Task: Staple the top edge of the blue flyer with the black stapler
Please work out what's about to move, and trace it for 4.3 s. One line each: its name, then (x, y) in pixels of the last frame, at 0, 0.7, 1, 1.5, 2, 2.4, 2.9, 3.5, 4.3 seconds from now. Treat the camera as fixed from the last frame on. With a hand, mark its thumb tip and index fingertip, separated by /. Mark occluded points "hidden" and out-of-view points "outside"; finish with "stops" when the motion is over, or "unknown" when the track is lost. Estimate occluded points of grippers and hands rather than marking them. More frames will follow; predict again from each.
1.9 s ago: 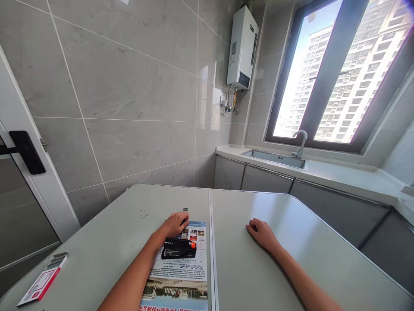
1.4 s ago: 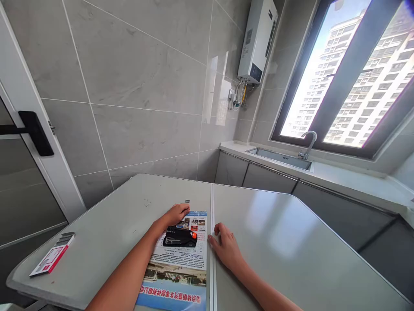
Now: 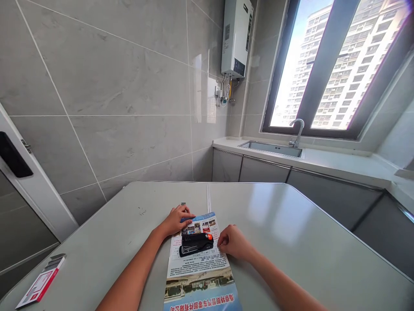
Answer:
blue printed flyer: (198, 261) (204, 260) (204, 261) (208, 256) stops
black stapler: (197, 244) (201, 244) (202, 244) (205, 238) (206, 238) (207, 234) stops
right hand: (225, 249)/(218, 250) (221, 238)/(211, 234) (220, 238)/(210, 233) (223, 233)/(213, 227) (210, 243)/(205, 227) (213, 237)/(209, 229) (213, 234)/(209, 225) (221, 221)/(219, 231) (218, 225)/(217, 230)

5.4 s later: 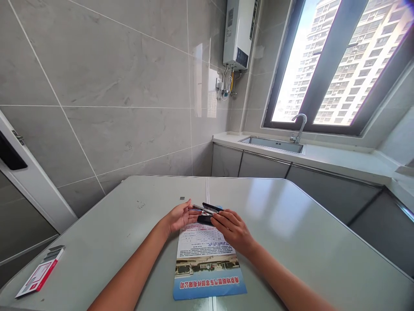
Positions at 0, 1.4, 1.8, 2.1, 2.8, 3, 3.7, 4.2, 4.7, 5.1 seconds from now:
black stapler: (212, 215) (209, 230) stops
left hand: (193, 199)/(196, 208) (207, 219)/(210, 211) (209, 228)/(208, 217) (208, 221)/(204, 212) (182, 205)/(187, 199) (181, 205)/(187, 204) (177, 206)/(185, 201) (178, 206)/(183, 205) (187, 198)/(189, 197) (191, 197)/(195, 197)
right hand: (220, 224)/(208, 221) (211, 231)/(206, 213) (213, 230)/(205, 223) (215, 223)/(208, 216) (225, 249)/(215, 259) (220, 258)/(213, 269) (242, 212)/(236, 209) (240, 210)/(237, 210) (235, 205)/(232, 204) (210, 237)/(206, 223)

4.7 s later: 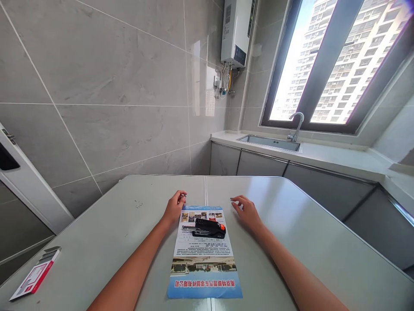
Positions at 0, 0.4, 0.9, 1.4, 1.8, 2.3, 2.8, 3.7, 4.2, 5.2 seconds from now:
blue printed flyer: (204, 248) (204, 248) (204, 248) (204, 248) (204, 248) (204, 248) (204, 248) (207, 246) (208, 248) (201, 262)
black stapler: (209, 228) (209, 228) (215, 217) (216, 217) (217, 216) (218, 224) (215, 223) (236, 205) (235, 210) (228, 212)
left hand: (185, 197)/(187, 196) (190, 196)/(193, 196) (203, 218)/(205, 214) (202, 219)/(205, 216) (200, 219)/(203, 217) (203, 224)/(205, 218) (202, 222)/(204, 218) (200, 215)/(202, 209) (200, 219)/(203, 210) (215, 242)/(223, 223)
right hand: (234, 203)/(230, 203) (208, 235)/(204, 222) (217, 222)/(214, 214) (217, 222)/(214, 212) (218, 221)/(216, 211) (217, 228)/(215, 218) (213, 227)/(213, 217) (233, 207)/(235, 202) (236, 213)/(232, 206) (227, 213)/(219, 204)

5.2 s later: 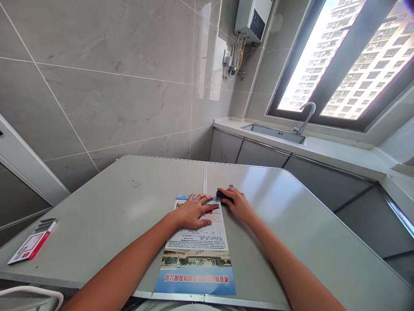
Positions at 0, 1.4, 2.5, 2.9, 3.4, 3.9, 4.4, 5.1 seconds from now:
blue printed flyer: (197, 240) (197, 240) (197, 240) (197, 240) (197, 240) (227, 235) stops
black stapler: (225, 197) (222, 197) (230, 195) (221, 193) (198, 222) (226, 217) (230, 217) (230, 217)
left hand: (211, 224)/(220, 207) (210, 226)/(219, 209) (210, 224)/(217, 207) (199, 196)/(202, 192) (194, 194)/(198, 192) (195, 197)/(197, 192) (203, 203)/(206, 196) (202, 204)/(207, 197)
right hand: (225, 198)/(218, 189) (224, 200)/(215, 194) (235, 199)/(232, 194) (224, 198)/(223, 195) (202, 230)/(202, 222) (228, 226)/(226, 217) (248, 195)/(244, 194) (247, 197)/(240, 193)

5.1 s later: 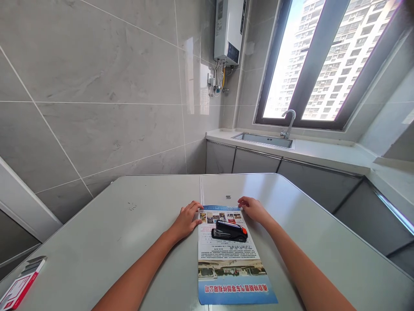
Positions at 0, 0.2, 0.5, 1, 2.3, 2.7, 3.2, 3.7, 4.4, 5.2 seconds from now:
blue printed flyer: (230, 251) (230, 251) (230, 251) (230, 251) (230, 251) (230, 251) (243, 245) (246, 243) stops
black stapler: (230, 232) (230, 232) (230, 232) (230, 232) (230, 232) (230, 232) (243, 227) stops
left hand: (201, 220)/(205, 212) (200, 221)/(203, 213) (200, 220)/(202, 213) (201, 219)/(203, 213) (200, 219)/(204, 214) (200, 218)/(203, 216) (206, 235)/(215, 226) stops
right hand: (245, 207)/(238, 204) (246, 208)/(238, 204) (245, 207)/(237, 203) (243, 203)/(237, 201) (240, 214)/(227, 208) (233, 217)/(229, 205) (246, 216)/(248, 201) (249, 215)/(250, 203) stops

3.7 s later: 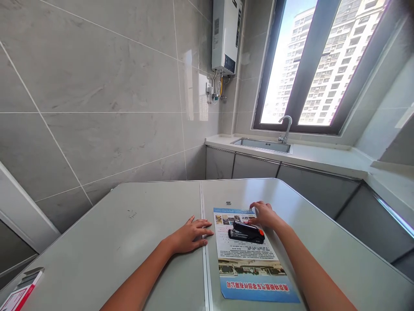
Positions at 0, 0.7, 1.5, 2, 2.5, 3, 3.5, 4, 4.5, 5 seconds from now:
blue printed flyer: (248, 251) (248, 252) (248, 252) (248, 252) (248, 252) (248, 252) (239, 255) (242, 257) (241, 260) (216, 265)
black stapler: (246, 233) (246, 233) (246, 233) (246, 233) (246, 233) (245, 233) (234, 235) (234, 242) (232, 247) (211, 251)
left hand: (207, 243)/(215, 235) (207, 243)/(216, 234) (207, 243)/(216, 235) (207, 243)/(216, 235) (207, 243)/(216, 235) (207, 242)/(215, 235) (203, 228)/(207, 219) (208, 226)/(213, 218) (208, 222)/(209, 215) (192, 216)/(193, 213)
right hand: (250, 222)/(250, 209) (249, 222)/(250, 210) (250, 222)/(250, 210) (250, 221)/(250, 210) (245, 213)/(245, 206) (243, 243)/(230, 229) (236, 246)/(223, 232) (238, 252)/(225, 240) (237, 258)/(223, 247) (215, 262)/(204, 249)

